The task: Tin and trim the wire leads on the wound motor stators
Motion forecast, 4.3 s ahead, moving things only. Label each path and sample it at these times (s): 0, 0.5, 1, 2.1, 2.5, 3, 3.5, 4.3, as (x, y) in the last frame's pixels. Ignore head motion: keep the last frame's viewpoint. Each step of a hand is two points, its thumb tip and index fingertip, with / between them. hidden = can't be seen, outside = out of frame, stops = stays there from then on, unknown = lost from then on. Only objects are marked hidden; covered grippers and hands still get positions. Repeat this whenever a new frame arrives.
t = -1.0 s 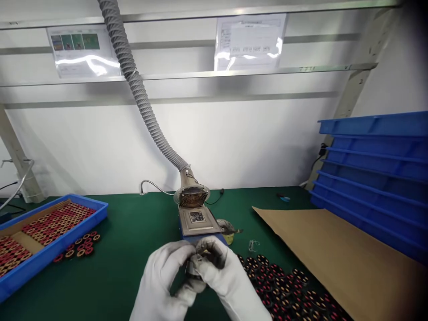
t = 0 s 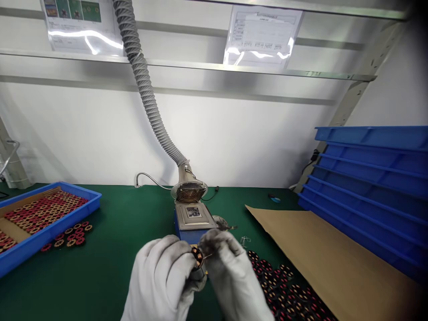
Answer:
wound motor stator: (197, 259) (193, 256) (190, 260) (185, 259) (187, 264) (186, 266) (188, 269) (191, 270)
left hand: (185, 269)/(192, 257) (189, 268)/(193, 249) (183, 274)/(187, 248) (157, 254)/(163, 246) (179, 266)/(183, 259) (171, 266)/(178, 266) (170, 268)/(180, 270) (173, 257)/(170, 241)
right hand: (215, 244)/(217, 243) (197, 259)/(186, 241) (201, 258)/(187, 248) (194, 255)/(179, 248) (196, 256)/(179, 255) (195, 268)/(185, 248) (194, 272)/(185, 246) (185, 271)/(196, 270)

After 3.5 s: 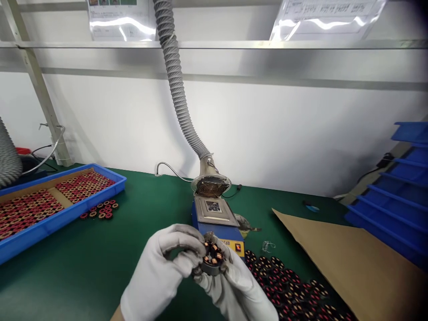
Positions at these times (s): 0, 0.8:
left hand: (194, 253)/(205, 256) (197, 243)/(195, 228)
right hand: (220, 261)/(209, 236) (207, 258)/(221, 260)

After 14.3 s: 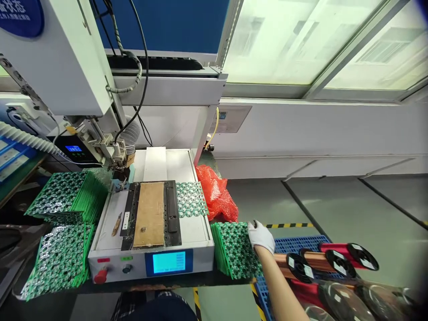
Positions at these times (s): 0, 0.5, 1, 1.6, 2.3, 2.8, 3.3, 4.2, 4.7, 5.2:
green circuit board panel: (59, 257) (59, 257) (96, 244) (137, 231) (159, 209) (158, 208) (154, 209) stops
right hand: (247, 221)/(250, 220) (242, 234)/(246, 233) (233, 213)/(242, 214) (132, 215)/(142, 200) (156, 194)/(159, 188) (158, 192)/(162, 185) unknown

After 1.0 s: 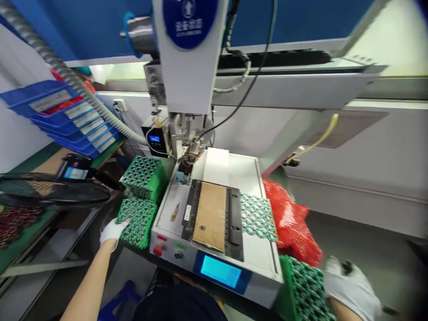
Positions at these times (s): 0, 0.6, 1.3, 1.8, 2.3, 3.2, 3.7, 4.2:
green circuit board panel: (157, 219) (193, 221) (214, 208) (214, 208) (210, 207) stops
right hand: (329, 253)/(341, 259) (202, 207)/(207, 195) (220, 193)/(222, 188) (221, 192)/(225, 186) unknown

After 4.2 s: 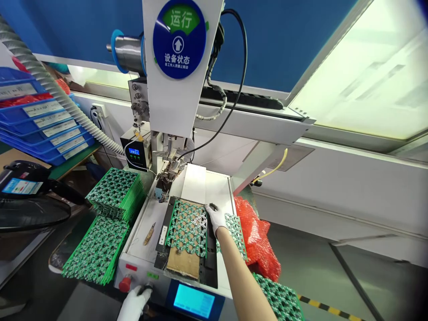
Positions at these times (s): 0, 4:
right hand: (207, 204)/(207, 202) (155, 320)/(154, 301)

